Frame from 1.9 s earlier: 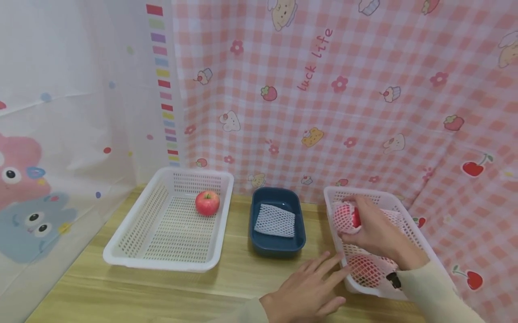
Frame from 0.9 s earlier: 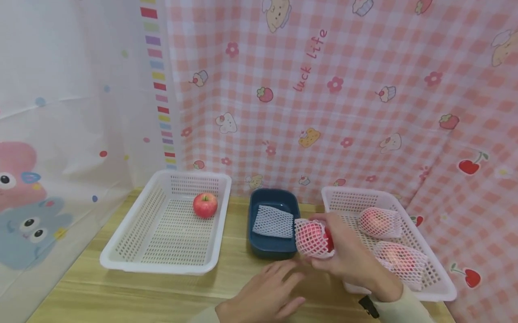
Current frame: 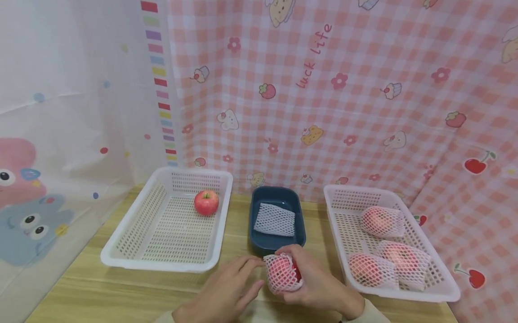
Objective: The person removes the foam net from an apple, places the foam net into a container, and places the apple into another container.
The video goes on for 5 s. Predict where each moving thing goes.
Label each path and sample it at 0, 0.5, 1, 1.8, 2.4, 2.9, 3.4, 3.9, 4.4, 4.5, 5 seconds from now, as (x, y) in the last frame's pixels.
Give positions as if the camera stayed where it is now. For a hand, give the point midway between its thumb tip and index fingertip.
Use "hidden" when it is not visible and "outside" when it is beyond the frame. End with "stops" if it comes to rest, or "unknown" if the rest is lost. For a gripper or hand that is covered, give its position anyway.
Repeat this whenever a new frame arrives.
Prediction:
red apple: (284, 273) (271, 283) (283, 284) (281, 279) (278, 279) (274, 280) (270, 279) (265, 275) (261, 270) (260, 268) (255, 260)
white foam net: (282, 273) (270, 283) (282, 284) (280, 281) (282, 279) (283, 282) (283, 284) (279, 277) (280, 269) (281, 266) (282, 263)
left hand: (263, 268) (255, 268) (258, 270) (261, 266) (266, 269) (275, 279) (276, 280) (270, 273) (270, 267) (268, 265) (262, 256)
right hand: (274, 268) (262, 277) (275, 273) (273, 274) (271, 273) (272, 270) (272, 268) (274, 268) (278, 257) (279, 256) (286, 258)

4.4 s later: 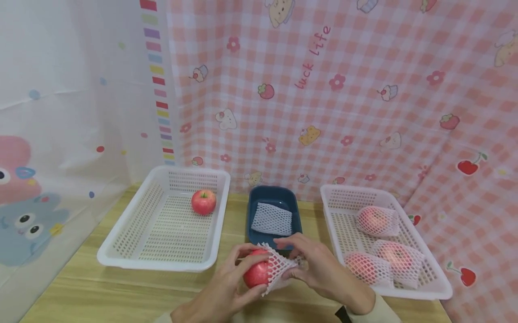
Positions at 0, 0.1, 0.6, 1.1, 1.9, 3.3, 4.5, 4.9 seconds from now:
red apple: (259, 269) (257, 267) (254, 260) (245, 257) (235, 249) (217, 234) (184, 198) (180, 190)
white foam net: (278, 268) (278, 265) (279, 262) (284, 239) (275, 197) (263, 211) (268, 209) (272, 210)
left hand: (268, 266) (266, 264) (260, 255) (253, 250) (244, 244) (226, 226) (191, 192) (187, 186)
right hand: (276, 256) (276, 256) (284, 257) (286, 225) (280, 193) (267, 219) (274, 215) (283, 218)

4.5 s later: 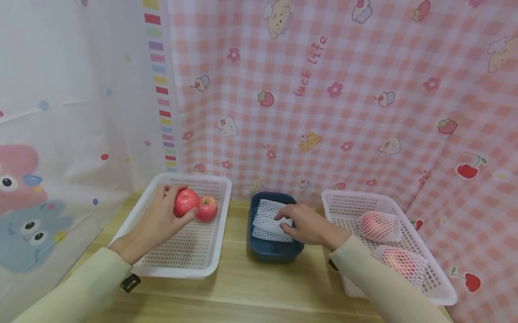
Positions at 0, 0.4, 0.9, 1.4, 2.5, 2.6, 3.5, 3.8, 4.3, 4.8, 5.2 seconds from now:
red apple: (186, 203) (182, 195) (184, 194) (181, 203) (179, 209) stops
left hand: (193, 197) (189, 192) (190, 190) (187, 197) (187, 195) (190, 192) (226, 206) (244, 219) (271, 239) (292, 252) (308, 254)
right hand: (275, 220) (285, 223) (295, 227) (304, 228) (317, 228) (318, 226) (331, 218) (337, 216) (346, 214) (351, 212) (356, 210)

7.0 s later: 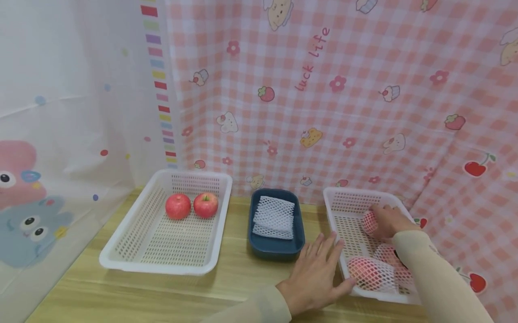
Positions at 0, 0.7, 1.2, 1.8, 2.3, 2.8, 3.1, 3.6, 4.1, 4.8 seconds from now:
red-yellow apple: (376, 222) (375, 224) (370, 220) (362, 214) (353, 213) (342, 215) (334, 222) (320, 239) (300, 259) (273, 282)
white foam net: (373, 223) (373, 226) (368, 222) (363, 218) (355, 218) (339, 223) (330, 230) (313, 244) (292, 264) (266, 285)
left hand: (344, 254) (344, 254) (344, 254) (344, 253) (344, 254) (335, 265) (321, 269) (301, 271) (276, 269) (252, 268)
right hand: (365, 218) (365, 219) (360, 216) (353, 211) (345, 210) (334, 212) (326, 218) (310, 233) (293, 252) (271, 275)

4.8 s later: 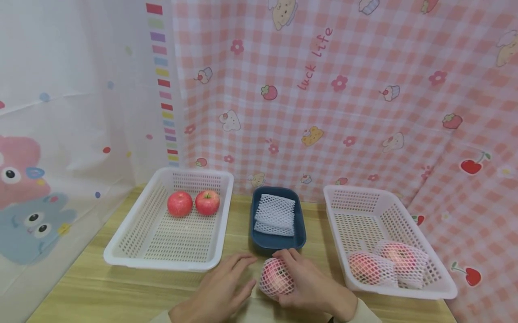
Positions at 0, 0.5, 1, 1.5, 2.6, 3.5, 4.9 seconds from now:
red-yellow apple: (278, 277) (275, 282) (275, 282) (276, 276) (272, 278) (263, 276) (256, 274)
white foam net: (276, 277) (273, 282) (273, 282) (276, 276) (276, 278) (277, 278) (287, 260)
left hand: (255, 264) (254, 267) (256, 267) (256, 268) (264, 269) (268, 271) (263, 266)
right hand: (273, 271) (267, 273) (267, 275) (269, 269) (266, 270) (270, 265) (289, 243)

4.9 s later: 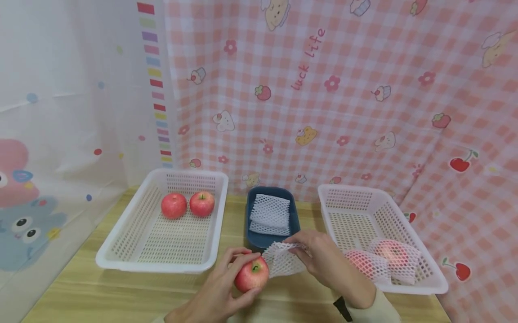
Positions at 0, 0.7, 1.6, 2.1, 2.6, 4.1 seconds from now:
red-yellow apple: (252, 275) (252, 277) (254, 277) (254, 277) (255, 278) (247, 262)
white foam net: (282, 259) (274, 218) (264, 215) (261, 222) (261, 224) (265, 230)
left hand: (259, 266) (260, 270) (262, 270) (263, 270) (262, 271) (255, 253)
right hand: (284, 243) (282, 208) (271, 211) (265, 227) (265, 232) (274, 231)

